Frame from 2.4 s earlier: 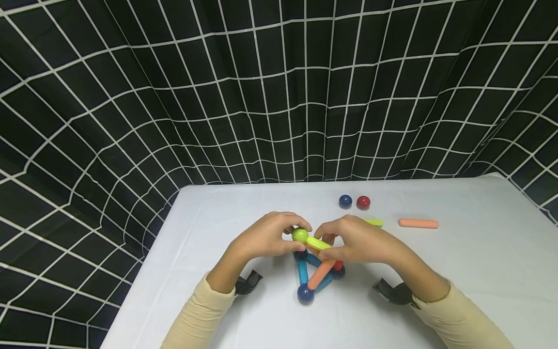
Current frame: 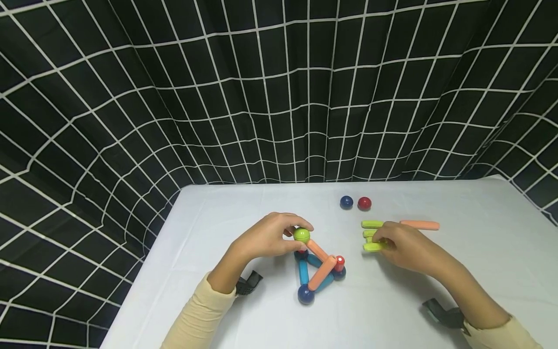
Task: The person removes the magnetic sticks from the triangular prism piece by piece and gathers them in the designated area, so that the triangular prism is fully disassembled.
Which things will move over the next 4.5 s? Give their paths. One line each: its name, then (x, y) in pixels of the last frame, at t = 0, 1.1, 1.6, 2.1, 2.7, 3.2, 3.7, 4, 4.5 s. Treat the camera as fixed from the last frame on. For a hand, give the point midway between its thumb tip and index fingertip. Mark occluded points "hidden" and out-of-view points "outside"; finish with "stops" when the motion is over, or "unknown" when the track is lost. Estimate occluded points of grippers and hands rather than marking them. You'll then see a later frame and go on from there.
lime green magnetic ball: (302, 236) (302, 235) (302, 234) (302, 236) (301, 236) (301, 234) (357, 177) (368, 175) (379, 182)
right hand: (384, 248) (391, 251) (388, 250) (341, 240) (305, 242) (307, 234) (363, 178) (375, 174) (385, 179)

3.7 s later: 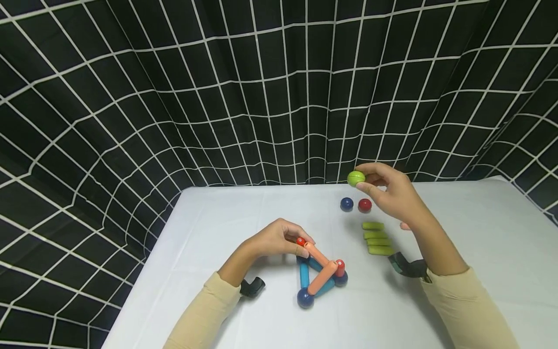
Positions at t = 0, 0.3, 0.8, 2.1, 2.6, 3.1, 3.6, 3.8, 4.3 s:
lime green magnetic ball: (356, 178) (367, 176) (379, 183) (379, 202) stops
left hand: (317, 251) (317, 251) (317, 250) (317, 250) (317, 250) (317, 249) (317, 246) (310, 235) (310, 289)
right hand: (362, 179) (374, 175) (385, 180) (383, 199) (382, 196) (364, 197) (347, 231) (341, 243) (330, 271)

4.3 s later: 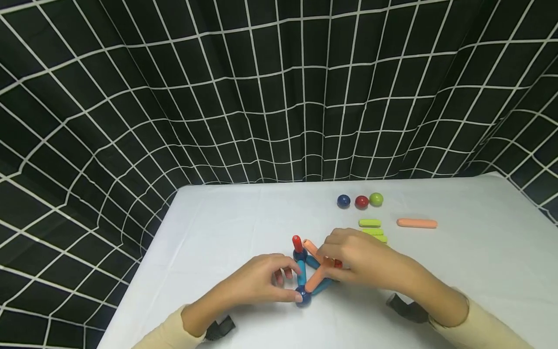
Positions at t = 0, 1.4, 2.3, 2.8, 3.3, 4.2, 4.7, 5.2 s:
long peach magnetic stick: (318, 276) hidden hidden hidden hidden (410, 231) (416, 237) (416, 237)
left hand: (306, 287) (310, 299) stops
right hand: (326, 269) (314, 293) (319, 292) (338, 287) (383, 254) (415, 232) (411, 234) (414, 237)

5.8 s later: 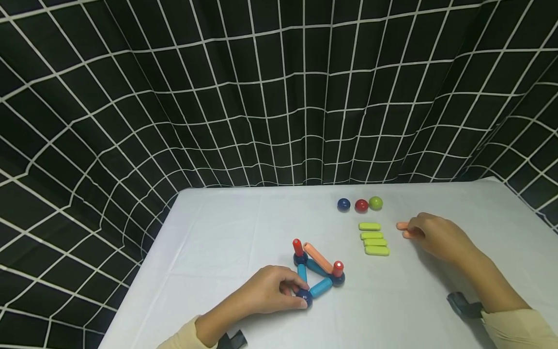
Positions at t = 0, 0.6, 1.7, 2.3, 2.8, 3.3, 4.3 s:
long peach magnetic stick: (319, 259) (319, 259) (318, 261) (320, 250) (316, 238) hidden hidden
short red magnetic stick: (338, 269) (338, 269) (338, 269) (327, 270) (315, 271) (309, 273) (306, 277)
short red magnetic stick: (298, 247) (298, 247) (298, 247) (303, 235) (305, 231) (307, 231) (311, 236)
blue triangle of magnetic sticks and balls: (315, 278) (314, 278) (313, 278) (308, 268) (302, 263) stops
left hand: (314, 300) (314, 300) (310, 300) (298, 281) (289, 268) stops
right hand: (414, 237) (414, 235) (323, 253) (326, 258) (324, 267) (326, 276) (328, 284)

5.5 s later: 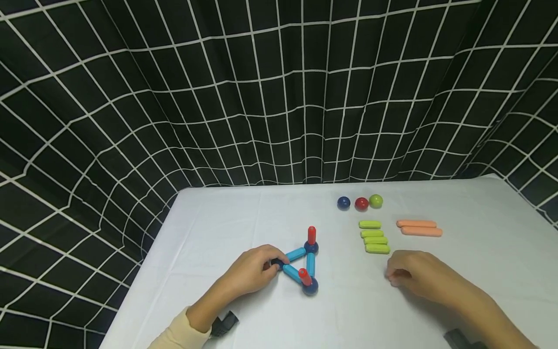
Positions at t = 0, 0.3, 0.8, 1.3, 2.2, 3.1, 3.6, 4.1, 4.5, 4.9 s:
short red magnetic stick: (305, 277) (305, 277) (305, 277) (305, 277) (319, 277) (326, 277) (333, 278) (334, 276) (336, 276) (346, 274)
short red magnetic stick: (311, 236) (311, 236) (311, 236) (311, 236) (303, 236) (298, 239) (298, 239) (302, 241) stops
blue triangle of magnetic sticks and balls: (300, 266) (301, 266) (300, 266) (300, 266) (303, 269) (306, 272) (306, 273) stops
left hand: (288, 266) (288, 266) (288, 266) (288, 266) (294, 279) (303, 291) stops
right hand: (395, 283) (417, 262) (419, 244) (419, 241) (385, 255) (327, 285) (331, 283) (331, 287) (335, 286) (346, 283)

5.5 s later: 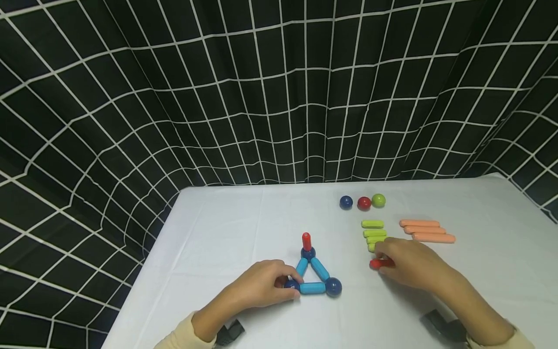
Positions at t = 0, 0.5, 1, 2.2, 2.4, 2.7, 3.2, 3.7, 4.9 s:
short red magnetic stick: (379, 264) (382, 259) (381, 255) (376, 255) (376, 255) (376, 259) (376, 256) (376, 254) (388, 253)
right hand: (384, 270) (392, 264) (391, 259) (389, 275) (389, 276) (387, 274) (390, 259) (389, 256) (317, 250)

